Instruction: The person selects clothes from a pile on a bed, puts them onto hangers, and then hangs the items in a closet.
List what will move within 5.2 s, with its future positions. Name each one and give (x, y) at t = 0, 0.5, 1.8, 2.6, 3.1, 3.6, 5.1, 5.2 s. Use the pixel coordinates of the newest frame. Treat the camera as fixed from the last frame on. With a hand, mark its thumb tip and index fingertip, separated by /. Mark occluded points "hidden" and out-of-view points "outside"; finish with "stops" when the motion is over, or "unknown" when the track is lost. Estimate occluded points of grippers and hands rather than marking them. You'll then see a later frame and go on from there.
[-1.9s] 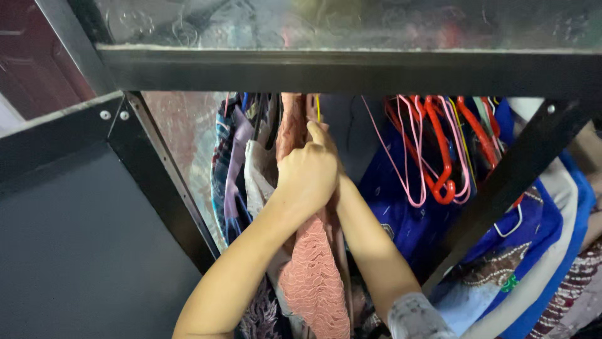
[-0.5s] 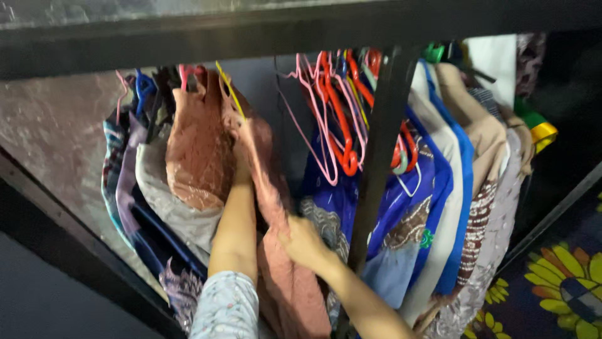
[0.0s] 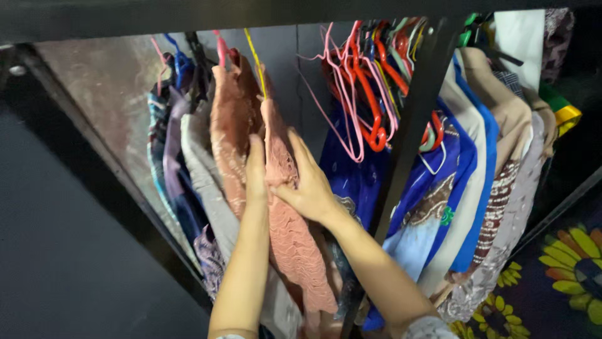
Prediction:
pink lace dress on yellow hanger: (290, 217) (274, 244) (277, 222) (270, 214) (251, 197) (251, 197) hidden hidden
pink wire hanger: (331, 108) (331, 108) (322, 95) (332, 100) (336, 309) outside hidden hidden
left hand: (254, 134)/(273, 121) (262, 189)/(266, 168) (233, 91)/(223, 90) (218, 94)/(213, 94) (329, 308)/(339, 290) outside unknown
right hand: (277, 188)/(293, 132) (251, 159)/(258, 105) (321, 106)/(336, 79) (340, 110)/(337, 99) outside outside unknown

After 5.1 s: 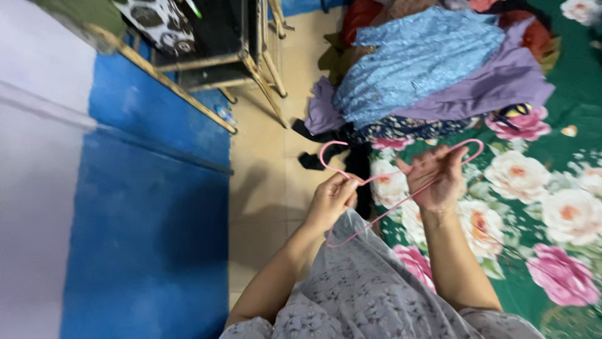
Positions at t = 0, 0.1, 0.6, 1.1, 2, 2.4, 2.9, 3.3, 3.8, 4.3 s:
pink wire hanger: (395, 188) (392, 159) (366, 63) outside (363, 33) (399, 28) (423, 51) (397, 35) outside outside
light blue embroidered dress: (414, 61) (414, 61) (414, 61) (414, 61) (414, 61) (428, 63) (424, 44) (415, 23) outside outside
left hand: (354, 183)/(361, 185) (354, 163)/(359, 164) (344, 68)/(362, 87) (331, 0)/(348, 27) (357, 41)/(355, 41) (396, 37)/(395, 39) (404, 61)/(413, 59) (385, 37)/(392, 31) outside outside
right hand: (466, 149)/(437, 156) (458, 121)/(434, 141) (437, 12)/(410, 28) outside (404, 79)/(400, 83) (424, 77)/(430, 78) (412, 80)/(403, 84) (433, 35)/(434, 40) outside outside

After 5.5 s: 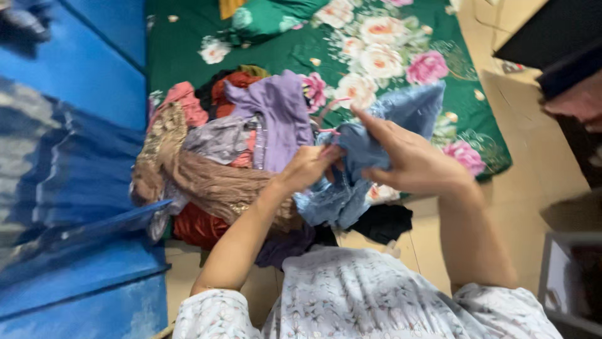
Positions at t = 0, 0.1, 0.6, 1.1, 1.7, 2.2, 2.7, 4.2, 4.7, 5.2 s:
pink wire hanger: (331, 127) (365, 130) outside outside outside outside outside outside outside outside
light blue embroidered dress: (367, 160) (392, 170) outside outside outside outside outside outside outside outside
left hand: (337, 150)/(341, 156) (365, 150)/(364, 162) (500, 88)/(494, 90) outside outside outside outside outside unknown
right hand: (368, 161)/(359, 103) (427, 156)/(425, 106) outside outside outside outside outside outside outside outside

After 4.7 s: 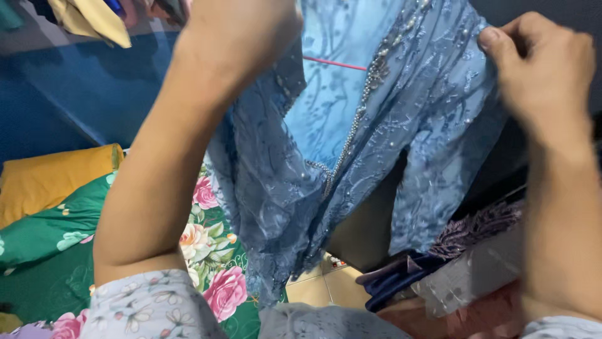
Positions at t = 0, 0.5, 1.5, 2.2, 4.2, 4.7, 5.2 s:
pink wire hanger: (318, 85) (349, 120) (349, 120) (349, 120) hidden hidden (406, 132)
light blue embroidered dress: (362, 141) (379, 164) (363, 178) (363, 176) (393, 179) (394, 182) (403, 227)
right hand: (502, 39)/(508, 42) (389, 200)/(396, 186) (354, 239)/(358, 227) (355, 242)/(363, 237) (511, 46)/(501, 40) (550, 100)/(537, 94) (539, 171)/(542, 146)

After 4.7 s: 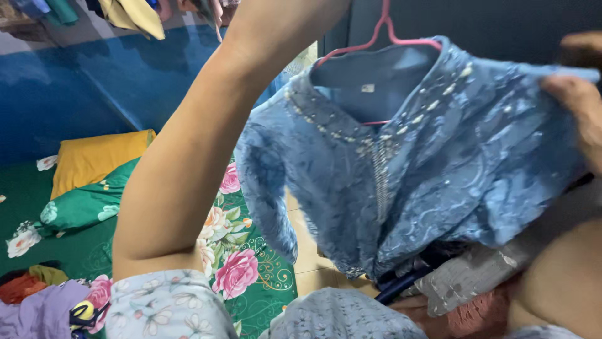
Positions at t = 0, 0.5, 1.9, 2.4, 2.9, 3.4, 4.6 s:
pink lace dress on yellow hanger: (470, 315) (470, 315) (470, 315) (470, 315) outside outside outside
pink wire hanger: hidden (385, 106) hidden hidden outside stops
light blue embroidered dress: (390, 165) (367, 192) outside outside outside outside outside
right hand: (548, 77)/(537, 72) (517, 146)/(524, 121) outside outside outside outside outside

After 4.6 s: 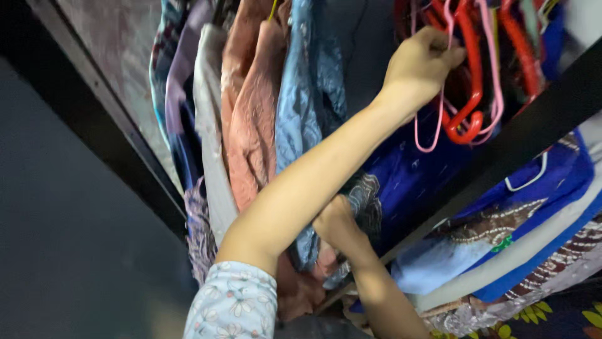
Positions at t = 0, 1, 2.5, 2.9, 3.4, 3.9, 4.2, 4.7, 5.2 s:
light blue embroidered dress: (306, 113) (312, 173) stops
pink wire hanger: (431, 85) (340, 117) (340, 176) (343, 175) (346, 162) (346, 154) (328, 165) (289, 184) (304, 252)
left hand: (463, 51)/(451, 47) (301, 185)/(316, 177) (335, 99)/(334, 80) (351, 70)/(344, 67) (367, 56)/(357, 53) (357, 42)/(358, 36) (339, 45)/(345, 40) (337, 104)/(344, 93) (353, 197)/(359, 194)
right hand: (310, 206)/(310, 202) (349, 112)/(350, 74) (315, 152)/(316, 147) (320, 135)/(326, 134) (323, 125)/(330, 123) (332, 121)/(335, 101) (324, 117)/(338, 100) (291, 164)/(290, 138) (298, 246)/(303, 232)

